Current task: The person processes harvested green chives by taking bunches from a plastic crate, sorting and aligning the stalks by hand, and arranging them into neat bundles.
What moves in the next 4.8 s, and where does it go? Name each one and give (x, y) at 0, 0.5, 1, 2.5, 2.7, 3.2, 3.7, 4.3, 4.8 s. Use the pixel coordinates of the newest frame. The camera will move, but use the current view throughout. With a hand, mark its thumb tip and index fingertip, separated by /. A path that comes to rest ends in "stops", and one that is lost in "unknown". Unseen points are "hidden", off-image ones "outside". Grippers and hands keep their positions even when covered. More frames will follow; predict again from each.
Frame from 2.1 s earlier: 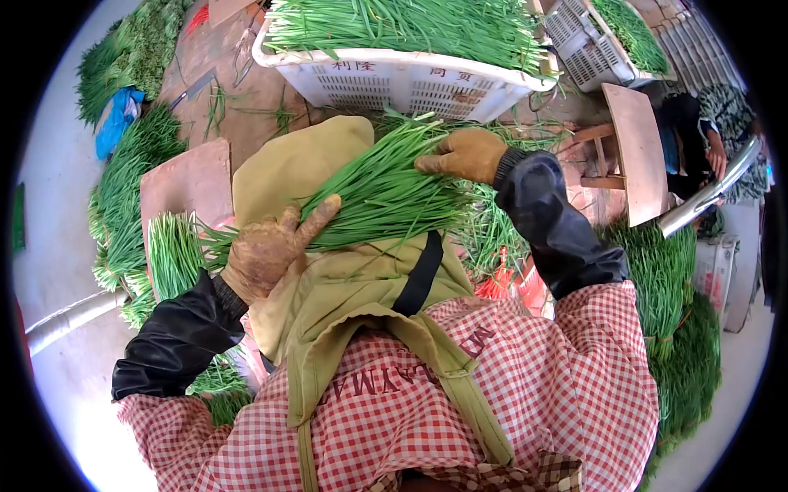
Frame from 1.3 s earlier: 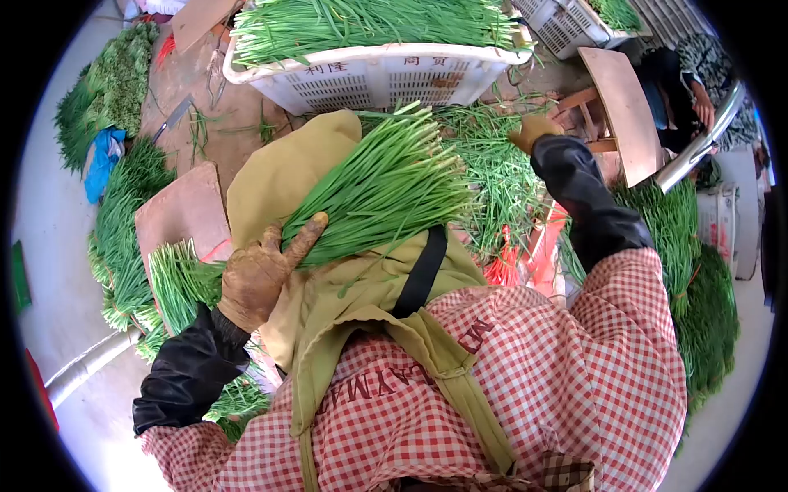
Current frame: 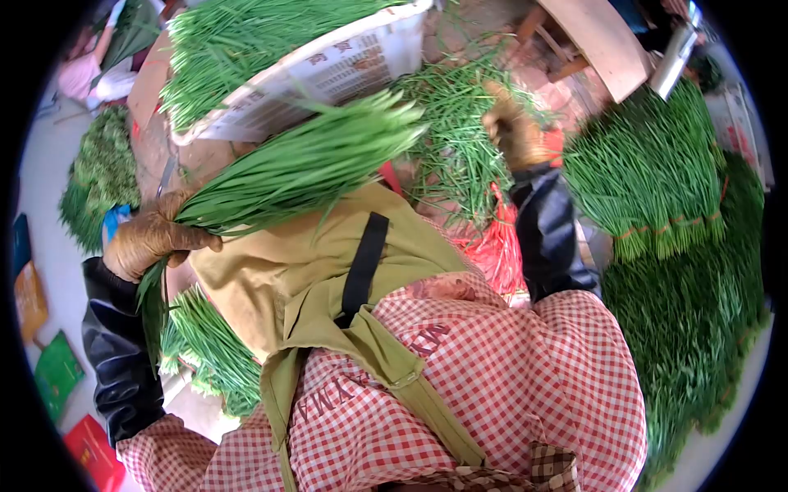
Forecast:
bunch of green chives: (295, 166) (259, 223) (273, 229) (295, 202) (301, 201) (270, 219) (258, 239) (270, 237) (303, 211)
left hand: (209, 247)/(227, 194) (249, 319)/(253, 295) (261, 322)/(266, 304) (285, 310)/(287, 284) (283, 303)/(288, 286) (261, 324)/(267, 304) (251, 343)/(255, 330) (261, 334)/(265, 321) (270, 321)/(275, 298)
right hand: (494, 110)/(483, 87) (449, 174)/(450, 171) (313, 152)/(322, 149) (456, 93)/(445, 101) (384, 172)/(384, 190) (408, 181)/(411, 186) (231, 112)/(250, 104) (263, 83)/(268, 92) (405, 185)/(408, 183)

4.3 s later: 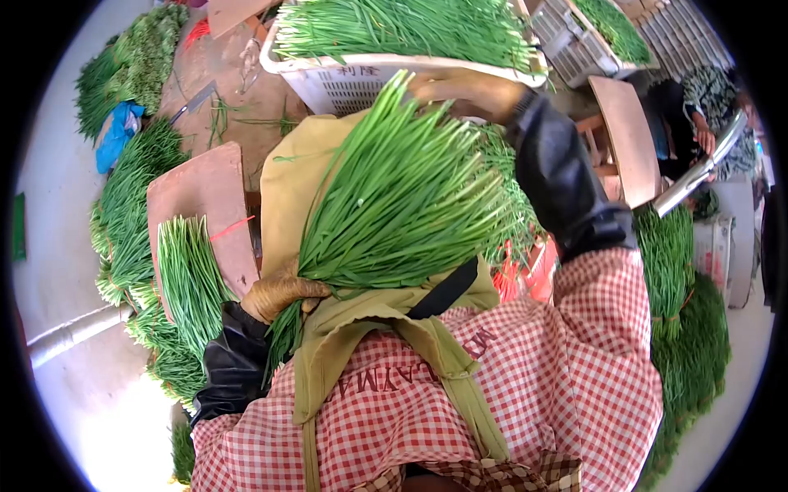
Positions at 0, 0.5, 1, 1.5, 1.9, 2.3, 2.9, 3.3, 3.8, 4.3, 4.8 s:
bunch of green chives: (388, 205) (382, 202) (407, 180) (431, 214) (453, 213) (432, 209) (422, 203) (393, 210) (390, 216) (393, 233) (398, 241)
left hand: (331, 291)/(334, 281) (338, 284)/(344, 265) (337, 289)/(350, 271) (355, 163)/(345, 116) (422, 179)/(442, 183) (403, 195)/(423, 191) (378, 166)/(405, 167) (374, 176)/(408, 186) (361, 166)/(395, 168) (403, 169)/(419, 173) (413, 186)/(407, 169)
right hand: (435, 85)/(423, 92) (463, 215)/(463, 215) (462, 87)/(422, 78) (484, 84)/(446, 78) (525, 82)/(455, 92) (488, 142)/(468, 147) (513, 166)/(470, 152) (447, 129)/(435, 122) (450, 133)/(423, 103) (438, 144)/(409, 123) (429, 145)/(417, 148)

